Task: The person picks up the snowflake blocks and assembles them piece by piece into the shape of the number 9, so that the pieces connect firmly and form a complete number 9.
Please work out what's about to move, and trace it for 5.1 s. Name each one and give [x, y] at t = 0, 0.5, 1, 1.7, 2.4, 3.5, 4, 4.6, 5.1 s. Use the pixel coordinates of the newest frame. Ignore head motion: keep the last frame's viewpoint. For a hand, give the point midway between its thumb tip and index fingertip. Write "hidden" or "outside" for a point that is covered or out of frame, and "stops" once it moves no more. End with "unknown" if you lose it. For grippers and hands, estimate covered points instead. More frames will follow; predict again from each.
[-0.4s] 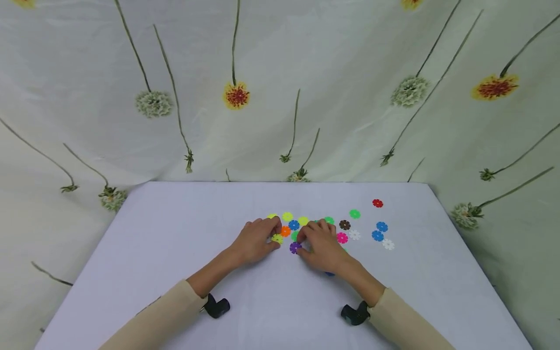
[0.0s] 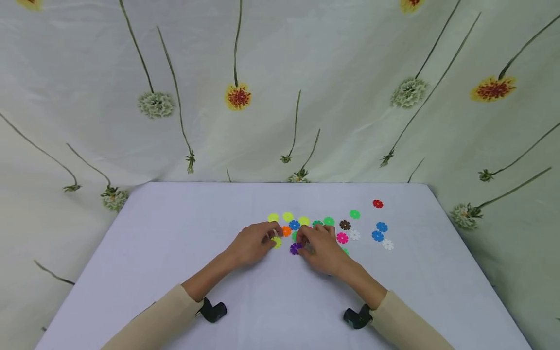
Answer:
yellow snowflake block: [277, 242] [279, 240] [283, 247] [286, 250] [284, 251] [268, 265] [259, 265] stops
purple snowflake block: [296, 249] [298, 240] [293, 241] [292, 245] [291, 245] [275, 255] [266, 254] stops
left hand: [267, 240] [268, 238] [272, 243] [273, 245] [273, 245] [261, 255] [251, 255] stops
right hand: [287, 247] [288, 240] [283, 242] [283, 246] [283, 248] [277, 234] [263, 219] stops

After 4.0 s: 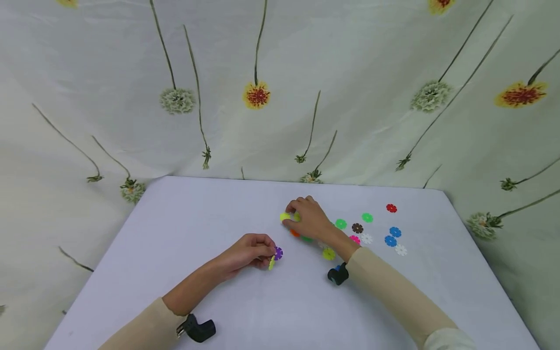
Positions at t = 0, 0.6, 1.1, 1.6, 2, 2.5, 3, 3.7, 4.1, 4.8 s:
yellow snowflake block: [284, 217] [285, 215] [286, 218] [291, 231] [296, 243] [297, 250] [296, 252] [294, 251] [293, 249] [288, 250]
left hand: [263, 253] [263, 254] [263, 253] [266, 249] [269, 248] [275, 249] [277, 252] [276, 253] [273, 252] [269, 253]
right hand: [275, 218] [273, 214] [275, 215] [282, 228] [287, 241] [288, 248] [287, 252] [285, 252] [288, 245] [287, 229]

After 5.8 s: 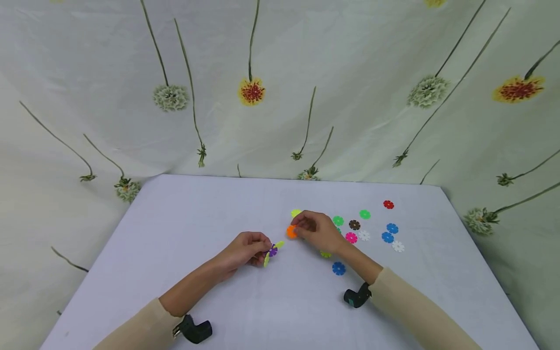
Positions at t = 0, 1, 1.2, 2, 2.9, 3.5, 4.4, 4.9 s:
yellow snowflake block: [266, 260] [269, 260] [271, 260] [284, 260] [290, 276] [281, 276] stops
purple snowflake block: [272, 251] [275, 251] [277, 251] [287, 252] [286, 265] [277, 266] stops
yellow snowflake block: [279, 245] [281, 245] [283, 245] [292, 243] [290, 255] [280, 257] stops
orange snowflake block: [292, 232] [291, 241] [292, 243] [300, 239] [294, 246] [284, 247] stops
yellow snowflake block: [296, 213] [296, 213] [296, 213] [296, 213] [296, 213] [297, 214] [295, 216] [296, 227]
left hand: [260, 248] [263, 248] [265, 248] [273, 249] [279, 243] [270, 244] stops
right hand: [282, 228] [280, 236] [282, 237] [289, 232] [285, 240] [284, 215] [283, 213] [286, 223]

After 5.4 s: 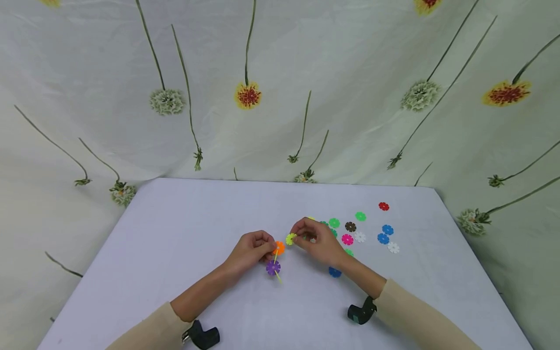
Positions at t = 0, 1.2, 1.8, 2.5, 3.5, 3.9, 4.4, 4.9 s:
blue snowflake block: [300, 225] [300, 225] [300, 225] [300, 225] [295, 230] [293, 236] [293, 239] [291, 240]
right hand: [281, 236] [280, 247] [282, 240] [291, 224] [284, 226] [283, 231] [283, 235] [281, 236]

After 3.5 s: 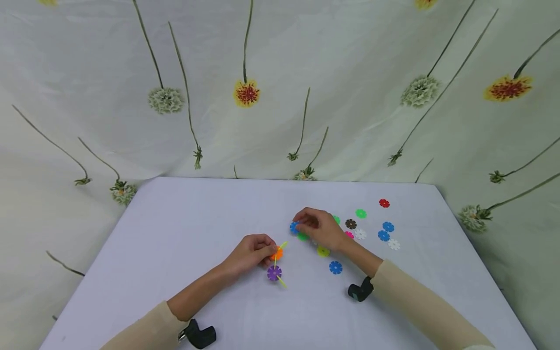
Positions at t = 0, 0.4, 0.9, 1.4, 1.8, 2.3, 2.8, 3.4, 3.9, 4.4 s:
yellow snowflake block: [283, 283] [285, 279] [284, 280] [285, 280] [279, 285] [296, 283] [310, 288] [305, 290] stops
purple snowflake block: [275, 273] [276, 272] [276, 272] [277, 273] [275, 275] [288, 274] [299, 284] [295, 286] stops
yellow snowflake block: [275, 262] [277, 261] [277, 262] [278, 262] [277, 264] [286, 263] [294, 276] [288, 277] stops
orange snowflake block: [277, 254] [279, 251] [279, 252] [279, 252] [280, 256] [284, 253] [288, 267] [282, 268] stops
yellow snowflake block: [283, 245] [285, 242] [285, 243] [285, 245] [286, 248] [289, 245] [290, 256] [284, 257] stops
blue snowflake block: [295, 227] [293, 234] [293, 237] [291, 238] [292, 242] [294, 236] [291, 246] [287, 247] stops
left hand: [266, 250] [268, 249] [267, 249] [268, 249] [270, 251] [273, 250] [277, 243] [273, 245] stops
right hand: [284, 224] [283, 229] [283, 233] [282, 234] [283, 238] [286, 232] [285, 238] [293, 233] stops

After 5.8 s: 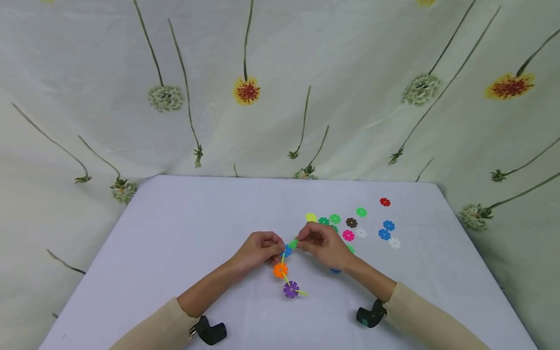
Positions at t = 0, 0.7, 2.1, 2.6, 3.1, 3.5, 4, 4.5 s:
yellow snowflake block: [302, 294] [301, 298] [298, 297] [298, 296] [300, 296] [301, 296] [296, 304] [316, 291]
purple snowflake block: [291, 289] [292, 292] [286, 292] [287, 292] [289, 292] [289, 292] [285, 298] [306, 290]
yellow snowflake block: [286, 279] [286, 282] [281, 281] [280, 281] [283, 281] [283, 281] [282, 287] [298, 283]
pink snowflake block: hidden hidden [312, 228] [306, 233] [301, 240] [299, 242] [299, 248] [299, 239]
right hand: [287, 243] [287, 244] [301, 227] [296, 229] [291, 235] [289, 237] [288, 242] [289, 234]

